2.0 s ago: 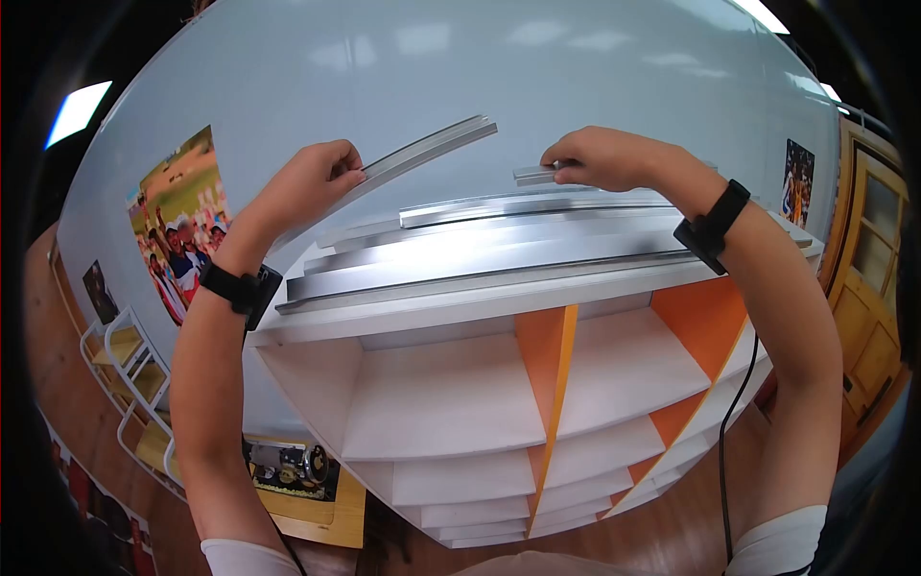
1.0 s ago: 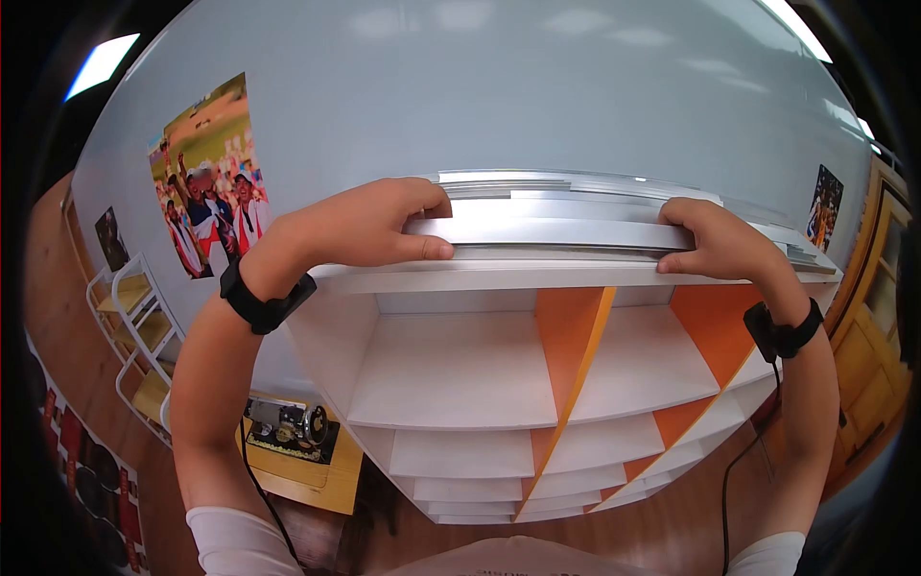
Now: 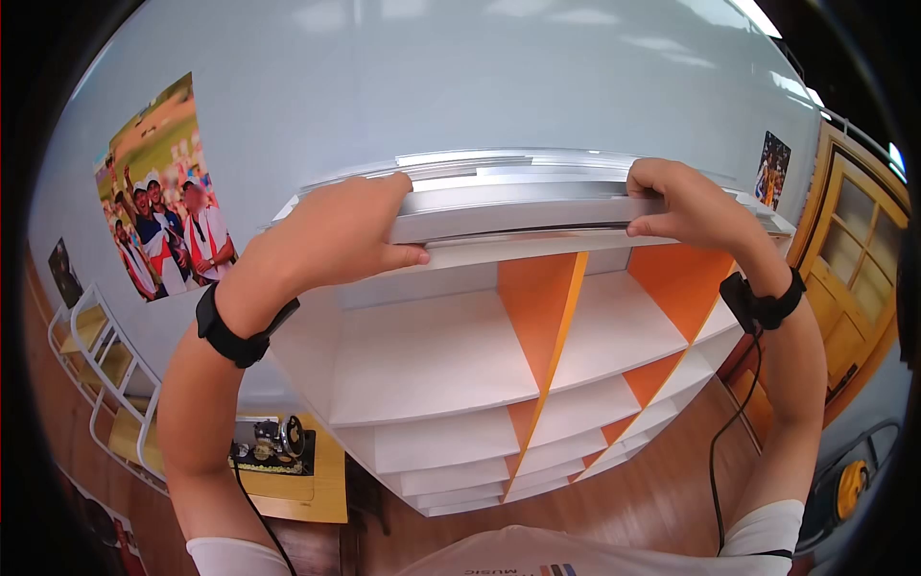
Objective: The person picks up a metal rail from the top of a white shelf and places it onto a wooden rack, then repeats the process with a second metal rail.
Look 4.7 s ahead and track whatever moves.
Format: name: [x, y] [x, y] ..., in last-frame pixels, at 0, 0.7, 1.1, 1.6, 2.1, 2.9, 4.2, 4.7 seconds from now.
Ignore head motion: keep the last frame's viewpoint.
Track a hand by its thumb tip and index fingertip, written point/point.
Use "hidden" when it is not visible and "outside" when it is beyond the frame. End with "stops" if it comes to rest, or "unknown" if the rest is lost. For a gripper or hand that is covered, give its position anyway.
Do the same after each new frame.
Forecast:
wide silver metal rail: [525, 213] [550, 236] [543, 237] [603, 296] [628, 495] outside hidden hidden
left hand: [413, 254]/[392, 209] [413, 268]/[398, 218] [411, 264]/[392, 221] [397, 325]/[400, 257] outside unknown
right hand: [632, 231]/[653, 204] [574, 146]/[570, 138] [674, 168]/[660, 159] [734, 350]/[701, 302] [702, 497]/[671, 471] outside unknown

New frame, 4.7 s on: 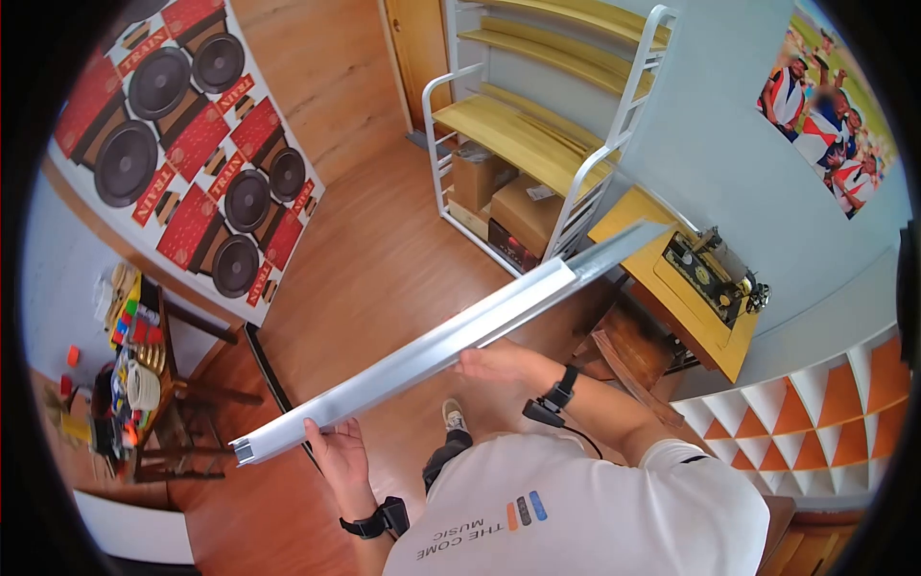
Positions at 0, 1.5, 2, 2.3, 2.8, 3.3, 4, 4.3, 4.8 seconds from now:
wide silver metal rail: [439, 347] [494, 135] [518, 137] [532, 128] [533, 121] [535, 128] hidden hidden hidden
left hand: [306, 421]/[314, 407] [456, 105]/[458, 111] [486, 107]/[486, 112] [498, 99]/[496, 104] [505, 100]/[506, 102] [513, 103]/[511, 109] [515, 120]/[513, 127] stops
right hand: [468, 353]/[439, 336] [539, 142]/[533, 145] [554, 144]/[548, 148] [561, 135]/[558, 138] [563, 122]/[560, 123] [561, 127]/[557, 127] [559, 146]/[557, 147] [557, 148]/[554, 149] [565, 148]/[563, 148]

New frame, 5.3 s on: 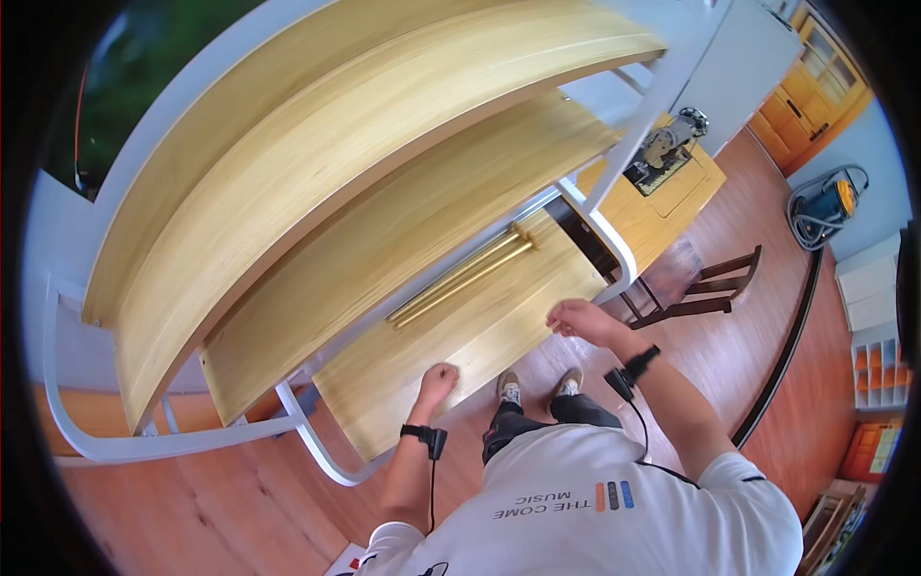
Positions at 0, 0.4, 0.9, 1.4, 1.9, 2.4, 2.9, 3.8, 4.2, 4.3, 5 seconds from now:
left hand: [452, 367]/[455, 375] [475, 367]/[467, 367] [754, 456]/[751, 452] [795, 417]/[792, 416] [843, 358]/[840, 361] [858, 290]/[856, 293] [827, 214]/[826, 217] [804, 35]/[804, 26] [795, 28]/[787, 16] [793, 27]/[785, 15] [784, 18]/[780, 12]
right hand: [555, 312]/[550, 319] [683, 366]/[678, 368] [760, 455]/[756, 455] [794, 428]/[793, 426] [837, 401]/[835, 399] [858, 317]/[858, 317] [846, 235]/[845, 235] [823, 86]/[821, 85] [813, 51]/[812, 50] [809, 44]/[808, 42] [795, 28]/[790, 23]

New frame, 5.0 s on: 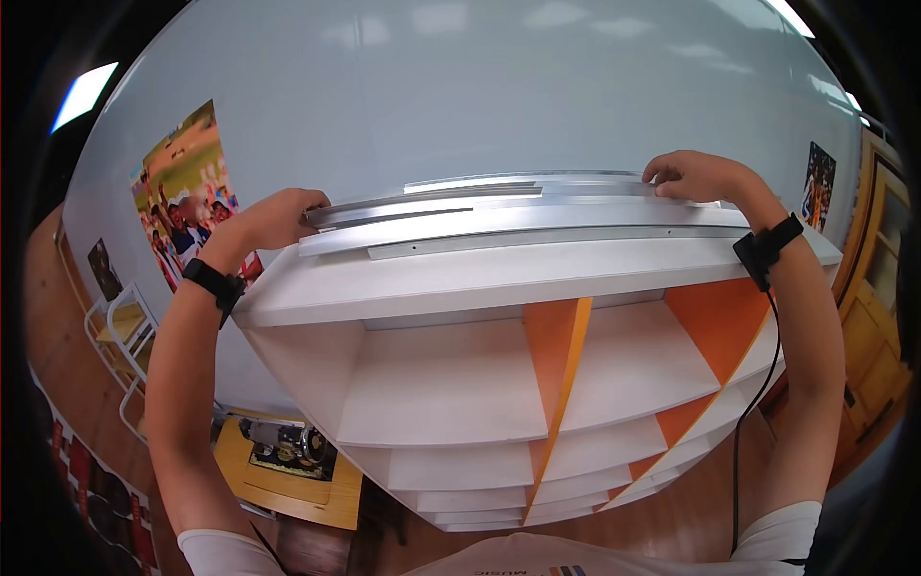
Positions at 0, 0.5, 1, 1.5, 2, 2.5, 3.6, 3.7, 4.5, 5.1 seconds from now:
wide silver metal channel rail: [530, 216] [530, 216] [530, 216] [498, 219] [497, 208] [484, 211] [488, 260] [487, 259] [512, 251] [515, 250]
slim silver metal rail: [583, 186] [564, 172] [551, 178] [531, 176] stops
left hand: [311, 231]/[324, 211] [308, 230]/[313, 208] [308, 231]/[313, 215] [340, 265]/[333, 237] [339, 235]/[331, 236] [326, 214]/[320, 220] [309, 300]/[298, 277] [308, 299]/[299, 275] [292, 297]/[286, 268] [320, 283]/[309, 275]
right hand: [664, 193]/[655, 184] [653, 178]/[647, 161] [655, 181]/[655, 175] [677, 232]/[670, 201] [678, 212]/[668, 195] [676, 201]/[670, 188] [698, 269]/[694, 238] [695, 274]/[694, 241] [812, 219]/[812, 216] [803, 231]/[798, 241]

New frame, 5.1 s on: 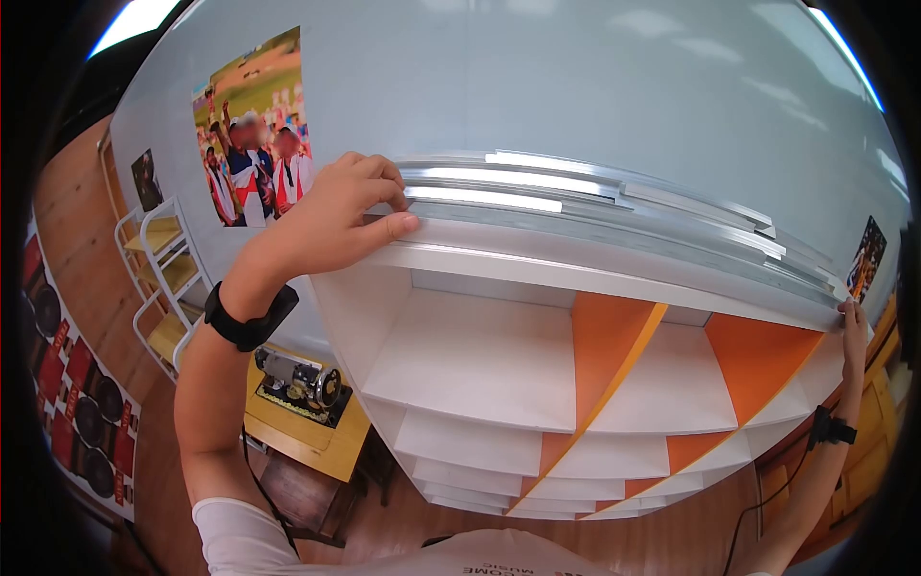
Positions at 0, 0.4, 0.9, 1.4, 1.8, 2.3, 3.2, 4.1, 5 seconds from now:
wide silver metal channel rail: [597, 242] [600, 243] [596, 242] [597, 243] [593, 244] [626, 251] outside hidden [106, 500]
left hand: [406, 225]/[392, 215] [419, 220]/[401, 218] [393, 170]/[370, 175] [361, 234]/[355, 211] [357, 243]/[352, 218] [357, 266]/[355, 216] unknown
right hand: [849, 299]/[842, 308] [845, 298]/[836, 312] [848, 291]/[846, 293] [854, 311]/[850, 313] [856, 320]/[850, 321] [855, 321]/[849, 311] [684, 489]/[678, 457] [182, 517]/[182, 519] [121, 440]/[120, 439]

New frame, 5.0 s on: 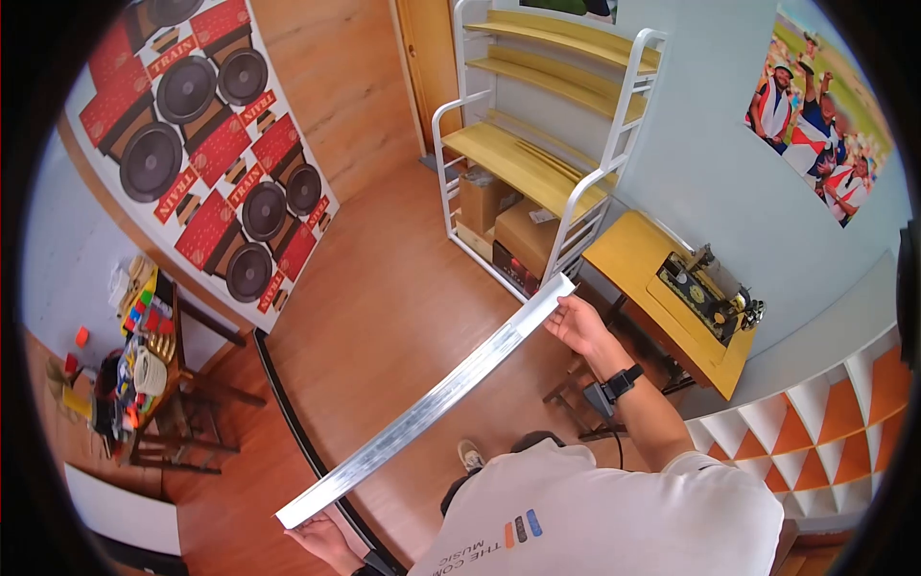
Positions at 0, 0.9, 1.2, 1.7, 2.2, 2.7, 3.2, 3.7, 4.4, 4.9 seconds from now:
wide silver metal channel rail: [439, 399] [411, 230] [431, 196] [459, 156] [505, 154] [524, 154] [539, 156] [537, 162] [560, 165] [560, 165]
left hand: [284, 527]/[284, 508] [269, 258]/[282, 251] [312, 199]/[325, 196] [364, 138]/[376, 139] [415, 125]/[425, 128] [471, 118]/[473, 121] [502, 126]/[502, 128] [504, 125]/[503, 129] [493, 159]/[486, 161] [517, 168]/[508, 173]
right hand: [559, 295]/[551, 292] [517, 204]/[511, 203] [519, 187]/[514, 187] [531, 162]/[528, 161] [568, 168]/[566, 168] [589, 178]/[585, 177] [587, 170]/[583, 168] [588, 169]/[583, 171] [528, 172]/[522, 172] [483, 229]/[480, 227]

